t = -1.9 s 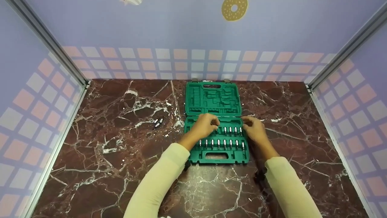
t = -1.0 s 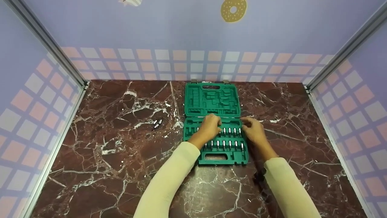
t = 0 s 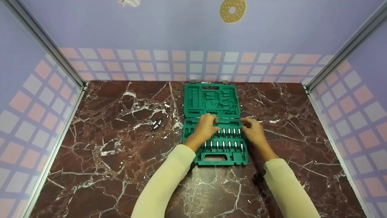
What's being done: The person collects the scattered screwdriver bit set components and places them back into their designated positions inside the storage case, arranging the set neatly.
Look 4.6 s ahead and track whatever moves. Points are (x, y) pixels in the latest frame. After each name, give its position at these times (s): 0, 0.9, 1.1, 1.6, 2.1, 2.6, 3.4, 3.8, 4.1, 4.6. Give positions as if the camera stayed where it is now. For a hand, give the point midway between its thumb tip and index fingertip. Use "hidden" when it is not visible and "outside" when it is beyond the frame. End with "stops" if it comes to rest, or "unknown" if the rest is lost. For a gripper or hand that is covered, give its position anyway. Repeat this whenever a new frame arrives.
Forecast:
chrome bit socket: (155, 127) (155, 127) (155, 127) (155, 127) (155, 127) (155, 127) (156, 127) (159, 126) (167, 124) (182, 122)
left hand: (217, 124) (193, 121) (184, 121) (165, 125) (157, 126) (155, 125) (155, 124) (160, 123) (168, 121) (183, 119)

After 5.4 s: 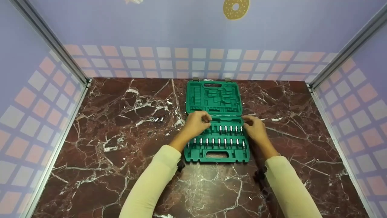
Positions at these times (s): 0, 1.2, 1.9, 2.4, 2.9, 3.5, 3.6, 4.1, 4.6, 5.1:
chrome bit socket: (209, 122) (215, 128) stops
left hand: (209, 120) (215, 122) (215, 121) (211, 117) (191, 116) (170, 117) (167, 116) (158, 117) stops

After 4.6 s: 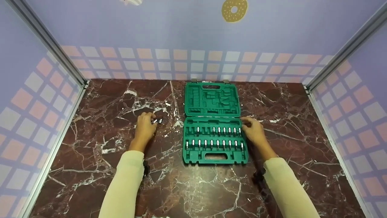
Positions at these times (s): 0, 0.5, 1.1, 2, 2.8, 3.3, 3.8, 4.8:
chrome bit socket: (155, 121) (154, 121) (164, 120) (188, 120) (206, 125) (209, 129) stops
left hand: (154, 118) (154, 118) (163, 117) (188, 118) (208, 123) (209, 126) (209, 123) (196, 116)

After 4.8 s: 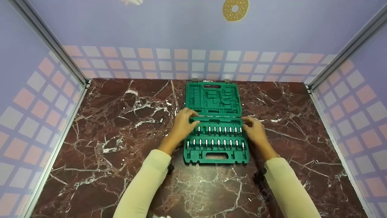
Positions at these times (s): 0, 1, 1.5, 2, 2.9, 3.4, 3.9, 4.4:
chrome bit socket: (161, 121) (161, 121) (161, 120) (169, 119) (197, 125) (204, 129) stops
left hand: (197, 116) (162, 115) (161, 117) (169, 117) (198, 122) (205, 125) (205, 123) (205, 122)

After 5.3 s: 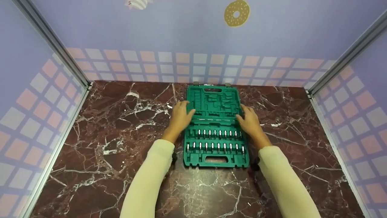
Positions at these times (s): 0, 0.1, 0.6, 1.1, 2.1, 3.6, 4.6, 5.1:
green plastic tool case: (215, 125) (215, 125) (215, 125) (215, 125) (218, 121) (217, 119) (216, 116) (216, 115)
left hand: (190, 103) (187, 102) (186, 106) (187, 104) (187, 87) (184, 101) (186, 113) (187, 119)
right hand: (237, 107) (238, 106) (238, 108) (240, 105) (251, 89) (249, 104) (245, 115) (242, 121)

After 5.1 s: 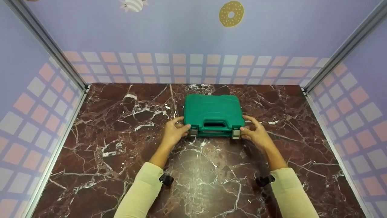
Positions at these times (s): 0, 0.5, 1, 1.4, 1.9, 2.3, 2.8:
left hand: (185, 119) (186, 125) (186, 126) (190, 125) stops
right hand: (239, 120) (237, 125) (236, 127) (234, 126) stops

